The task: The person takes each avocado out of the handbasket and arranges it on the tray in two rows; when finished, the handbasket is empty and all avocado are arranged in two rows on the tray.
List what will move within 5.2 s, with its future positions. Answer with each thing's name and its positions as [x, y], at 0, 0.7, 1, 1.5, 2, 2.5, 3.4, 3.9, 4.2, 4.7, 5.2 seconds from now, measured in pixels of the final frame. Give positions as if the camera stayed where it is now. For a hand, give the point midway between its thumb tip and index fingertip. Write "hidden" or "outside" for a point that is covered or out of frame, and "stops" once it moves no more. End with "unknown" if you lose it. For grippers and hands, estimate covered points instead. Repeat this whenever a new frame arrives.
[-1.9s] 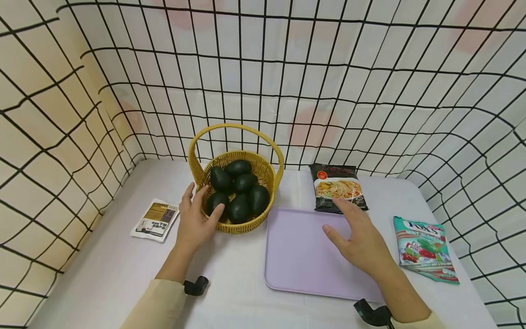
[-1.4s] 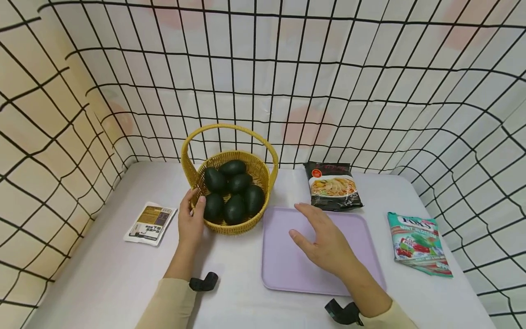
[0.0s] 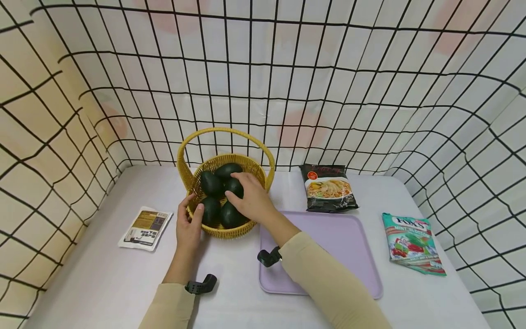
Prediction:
dark green avocado: [234, 187] [234, 187] [233, 186] [230, 188] [230, 188] [231, 188] [231, 185] [234, 177] [234, 178] [243, 191] [274, 196]
right hand: [233, 183] [235, 178] [235, 181] [230, 186] [230, 186] [230, 186] [231, 182] [237, 172] [236, 174] [249, 188] [282, 194]

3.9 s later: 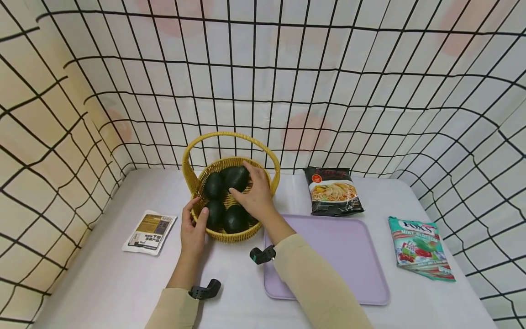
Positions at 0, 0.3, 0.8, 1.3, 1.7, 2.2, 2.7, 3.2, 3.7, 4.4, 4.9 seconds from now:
dark green avocado: [238, 180] [238, 182] [248, 195] [279, 200] [302, 202] [282, 219] [277, 222] stops
right hand: [241, 175] [240, 177] [253, 192] [286, 197] [307, 197] [284, 211] [282, 215] [283, 216] [284, 215] [284, 212] [256, 207]

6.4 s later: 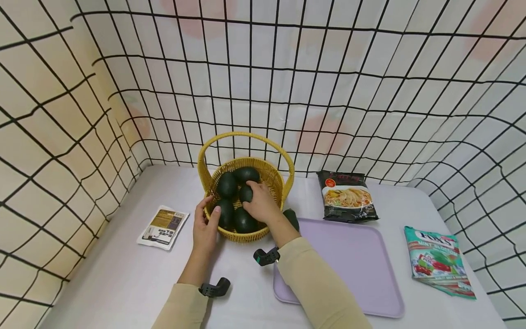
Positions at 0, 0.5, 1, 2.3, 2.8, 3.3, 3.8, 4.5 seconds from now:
dark green avocado: [247, 194] [247, 191] [246, 188] [256, 201] [288, 210] [320, 219] [344, 223] [336, 230]
right hand: [249, 191] [249, 189] [246, 185] [264, 199] [294, 207] [324, 212] [346, 214] [335, 224]

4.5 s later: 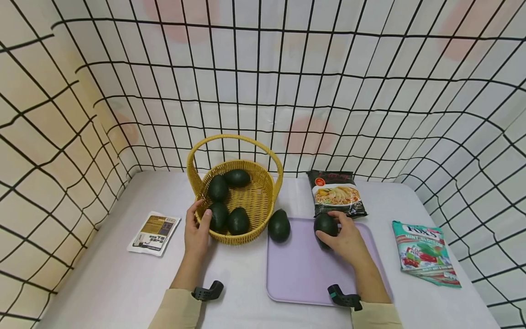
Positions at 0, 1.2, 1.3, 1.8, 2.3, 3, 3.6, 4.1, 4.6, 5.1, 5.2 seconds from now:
dark green avocado: [238, 221] [238, 221] [238, 221] [238, 221] [238, 221] [238, 221] [235, 219] [236, 216] [239, 213] [261, 205] [267, 203]
right hand: [326, 222] [327, 219] [328, 219] [320, 214] [267, 225] [233, 214] [232, 220] [232, 214] [237, 211] [263, 205] [270, 204]

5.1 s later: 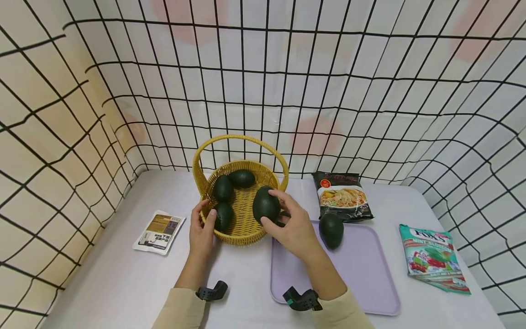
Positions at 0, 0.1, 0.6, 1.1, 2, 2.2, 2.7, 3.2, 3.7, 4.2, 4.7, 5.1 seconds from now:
dark green avocado: [266, 206] [272, 204] [296, 207] [323, 211] [372, 228] [373, 233] stops
right hand: [268, 206] [275, 205] [298, 208] [324, 212] [373, 224] [372, 228] [371, 229] [374, 226] [363, 220] [301, 239] [269, 241] [239, 221]

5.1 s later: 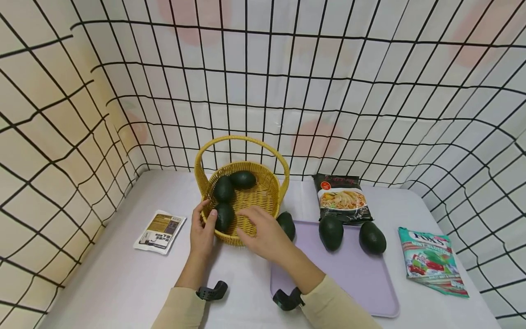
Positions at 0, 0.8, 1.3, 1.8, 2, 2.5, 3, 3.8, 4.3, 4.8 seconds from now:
dark green avocado: [224, 218] [223, 213] [223, 212] [228, 202] [231, 197] [232, 190] [236, 197] [269, 229] [284, 254] [286, 266]
right hand: [240, 222] [223, 210] [223, 211] [230, 198] [233, 193] [235, 188] [242, 192] [273, 223] [285, 245] [287, 258]

